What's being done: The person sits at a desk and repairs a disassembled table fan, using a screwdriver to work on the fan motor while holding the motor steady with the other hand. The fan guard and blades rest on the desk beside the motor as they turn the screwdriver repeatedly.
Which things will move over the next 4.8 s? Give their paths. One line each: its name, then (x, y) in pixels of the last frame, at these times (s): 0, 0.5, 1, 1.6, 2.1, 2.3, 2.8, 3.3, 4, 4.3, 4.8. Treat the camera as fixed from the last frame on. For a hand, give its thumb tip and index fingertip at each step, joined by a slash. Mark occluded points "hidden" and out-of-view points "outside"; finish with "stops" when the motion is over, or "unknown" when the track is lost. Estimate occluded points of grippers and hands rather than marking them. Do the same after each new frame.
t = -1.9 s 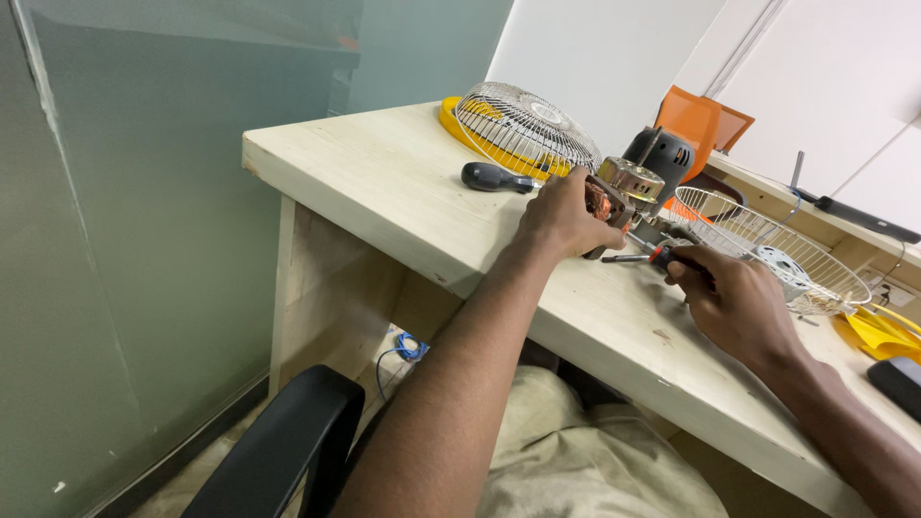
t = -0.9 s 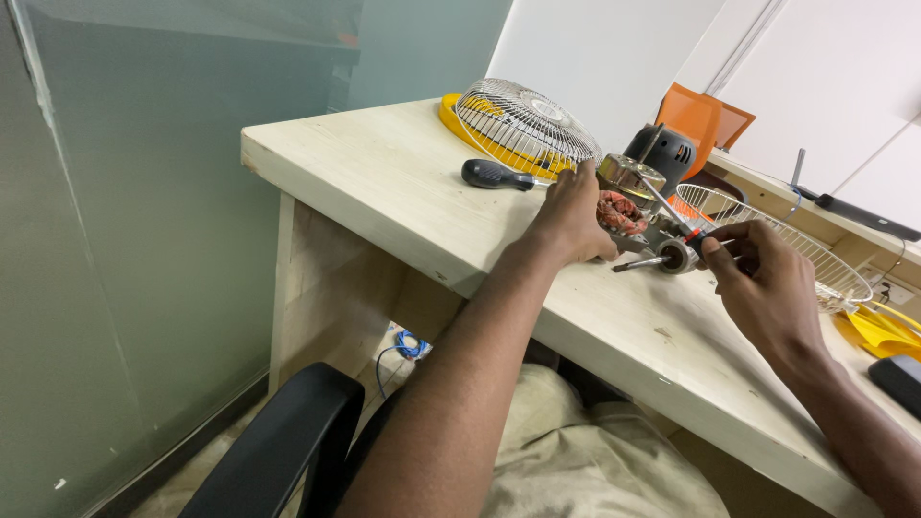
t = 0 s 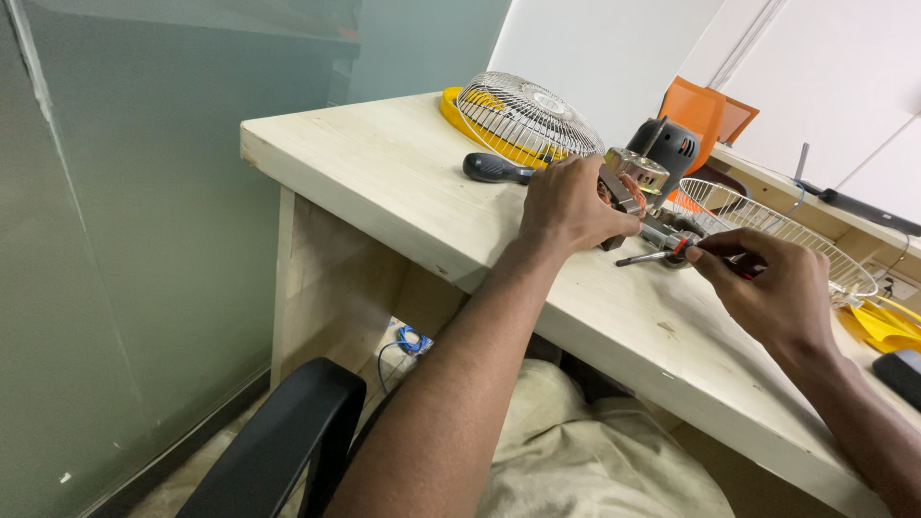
left hand: (634, 225)/(606, 190) (644, 221)/(604, 190) (632, 241)/(604, 171) (626, 237)/(589, 182) (629, 237)/(588, 182) (626, 237)/(578, 163) (627, 237)/(584, 172) (630, 240)/(590, 183) (624, 236)/(582, 169) stops
right hand: (697, 258)/(705, 245) (688, 251)/(699, 241) (675, 268)/(691, 242) (700, 258)/(711, 229) (675, 280)/(699, 244) (689, 270)/(705, 247) (679, 284)/(698, 251) (683, 266)/(696, 255) (695, 253)/(707, 229) (692, 270)/(709, 249) (665, 284)/(681, 245)

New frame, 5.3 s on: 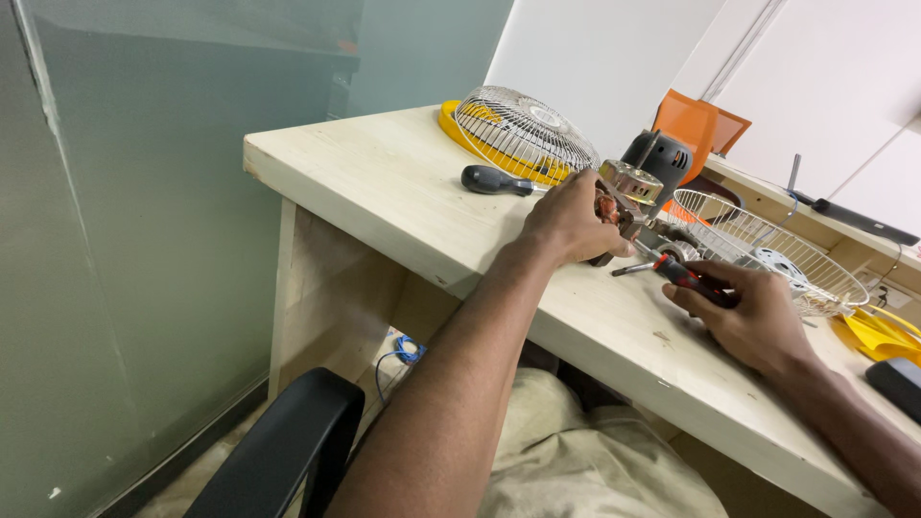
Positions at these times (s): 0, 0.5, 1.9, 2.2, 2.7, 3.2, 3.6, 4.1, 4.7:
red and black screwdriver: (673, 269) (672, 268) (680, 256) (673, 265) (678, 264) (704, 282) (710, 280) (696, 278) (697, 275)
fan motor stator with copper coils: (612, 216) (610, 215) (616, 213) (619, 213) (617, 216) (634, 233) (640, 235) (635, 231) (635, 230)
left hand: (625, 253)/(598, 203) (626, 249)/(600, 209) (631, 244)/(598, 185) (631, 247)/(605, 188) (635, 248)/(596, 190) (657, 264)/(613, 207) (649, 276)/(616, 212) (642, 271)/(607, 200) (644, 270)/(611, 207)
right hand: (676, 297)/(689, 276) (674, 292)/(680, 270) (683, 281)/(685, 245) (689, 274)/(674, 282) (677, 284)/(685, 253) (721, 310)/(741, 275) (726, 309)/(736, 274) (712, 294)/(720, 307) (725, 291)/(724, 284)

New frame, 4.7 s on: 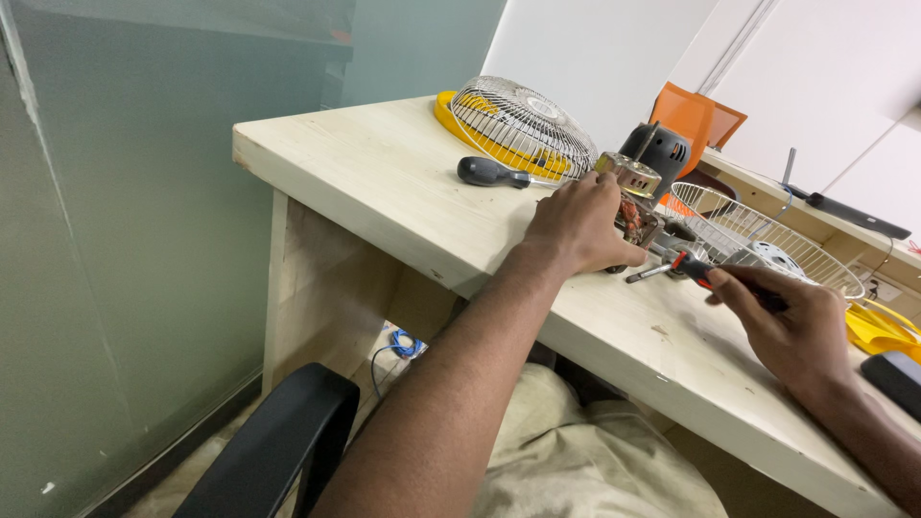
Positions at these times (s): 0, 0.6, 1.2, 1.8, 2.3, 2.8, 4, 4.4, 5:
red and black screwdriver: (694, 269) (695, 266) (698, 249) (687, 254) stops
left hand: (641, 264)/(609, 200) (640, 261)/(605, 203) (638, 251)/(596, 195) (630, 253)/(593, 192) (629, 248)/(589, 181) (631, 252)/(592, 186) (631, 247)/(588, 180) (628, 248)/(590, 188) (628, 250)/(590, 189)
right hand: (721, 285)/(720, 278) (723, 283)/(729, 272) (731, 276)/(751, 253) (714, 291)/(735, 264) (717, 288)/(750, 258) (705, 295)/(735, 258) (718, 284)/(728, 266) (713, 286)/(733, 259) (718, 283)/(726, 267)

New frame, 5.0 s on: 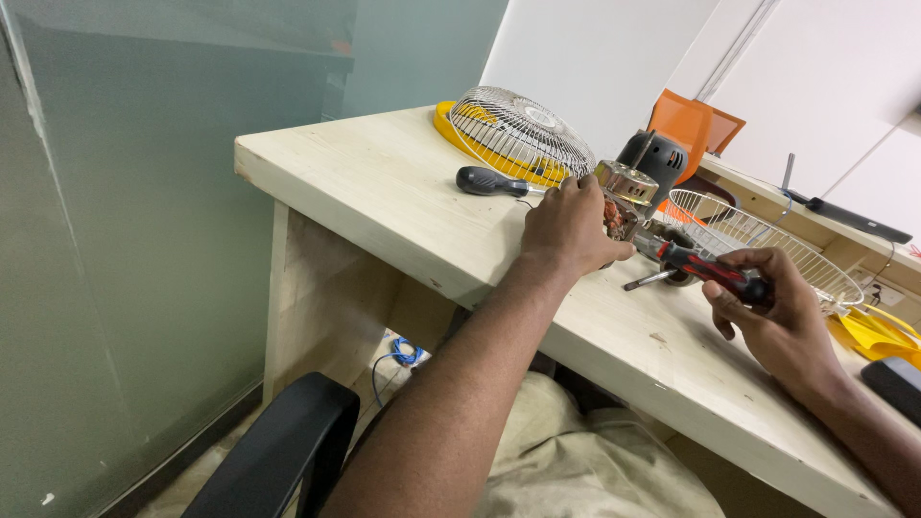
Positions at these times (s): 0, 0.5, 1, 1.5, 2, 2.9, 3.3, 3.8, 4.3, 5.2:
red and black screwdriver: (682, 259) (677, 260) (672, 276) (672, 276) (672, 276) (683, 262) (684, 263) (690, 258) (697, 241) (697, 234)
fan motor stator with copper coils: (616, 220) (614, 220) (617, 219) (617, 220) (617, 220) (621, 221) (618, 219) (621, 218) (609, 179) (606, 168)
left hand: (627, 256)/(588, 196) (623, 253)/(587, 193) (627, 253)/(584, 186) (627, 255)/(586, 190) (627, 255)/(587, 191) (628, 254)/(596, 203) (627, 254)/(591, 192) (625, 252)/(596, 204) (627, 208)/(581, 152) (629, 187)/(596, 141)
right hand: (717, 288)/(725, 272) (701, 294)/(715, 271) (744, 284)/(741, 247) (749, 284)/(763, 244) (731, 290)/(740, 247) (708, 285)/(718, 270) (709, 289)/(722, 269) (712, 282)/(725, 264) (708, 281)/(732, 248) (707, 275)/(740, 243)

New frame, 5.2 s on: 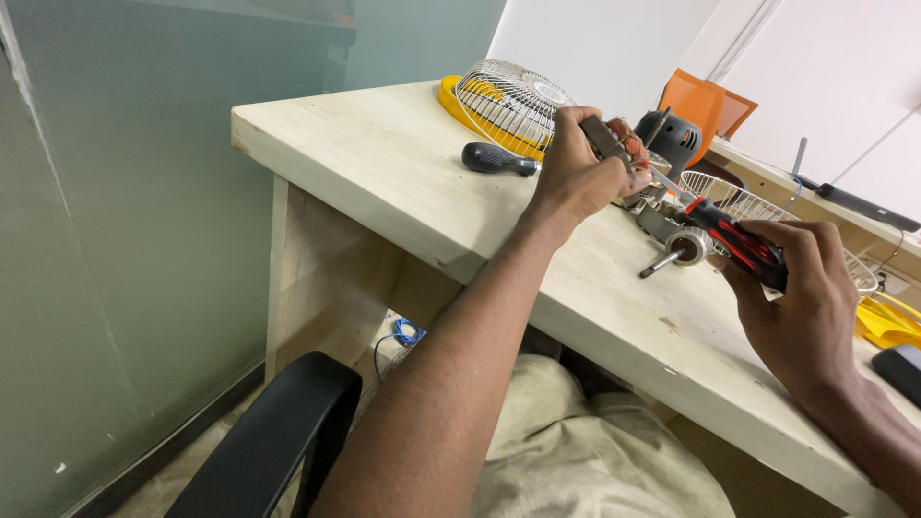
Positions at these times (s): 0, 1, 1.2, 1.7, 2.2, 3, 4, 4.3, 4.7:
red and black screwdriver: (708, 217) (681, 250) (680, 252) (682, 258) (679, 255) (685, 253) (694, 253) (695, 263) (688, 265)
fan motor stator with copper coils: (616, 148) (618, 200) (617, 201) (618, 206) (617, 204) (623, 206) stops
left hand: (639, 168)/(606, 119) (635, 232)/(606, 185) (636, 238)/(599, 182) (641, 243)/(597, 192) (641, 242)/(601, 194) (644, 236)/(605, 194) (643, 238)/(602, 197) (646, 247)/(610, 193) (641, 242)/(605, 200)
right hand: (717, 259)/(752, 227) (693, 284)/(706, 254) (688, 284)/(698, 253) (693, 266)/(686, 271) (682, 276)/(689, 259) (692, 281)/(697, 252) (708, 278)/(706, 243) (715, 264)/(704, 279) (688, 292)/(700, 260)

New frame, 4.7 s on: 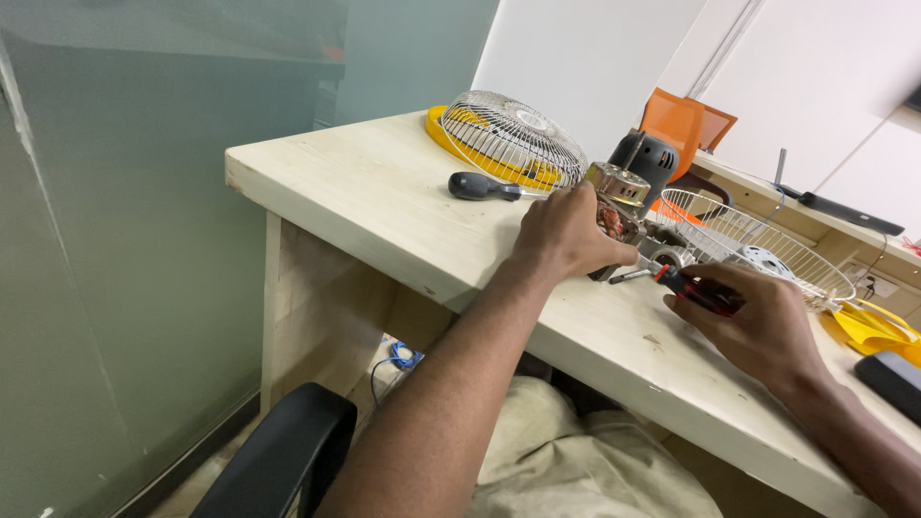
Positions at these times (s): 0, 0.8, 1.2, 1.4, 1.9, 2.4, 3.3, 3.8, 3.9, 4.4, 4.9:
red and black screwdriver: (675, 279) (683, 279) (682, 279) (682, 283) (679, 276) (691, 265) (682, 277) (686, 265) stops
left hand: (628, 259)/(591, 219) (633, 264)/(604, 196) (635, 265)/(608, 194) (636, 266)/(597, 209) (638, 264)/(598, 211) (643, 265)/(607, 197) (644, 267)/(593, 211) stops
right hand: (676, 306)/(686, 274) (679, 300)/(689, 270) (695, 290)/(694, 275) (671, 300)/(694, 270) (677, 287)/(677, 268) (694, 277)/(694, 260) (674, 303)/(680, 265) (692, 282)/(700, 259) (685, 290)/(692, 265) (686, 281)/(699, 263) (690, 292)/(700, 263)

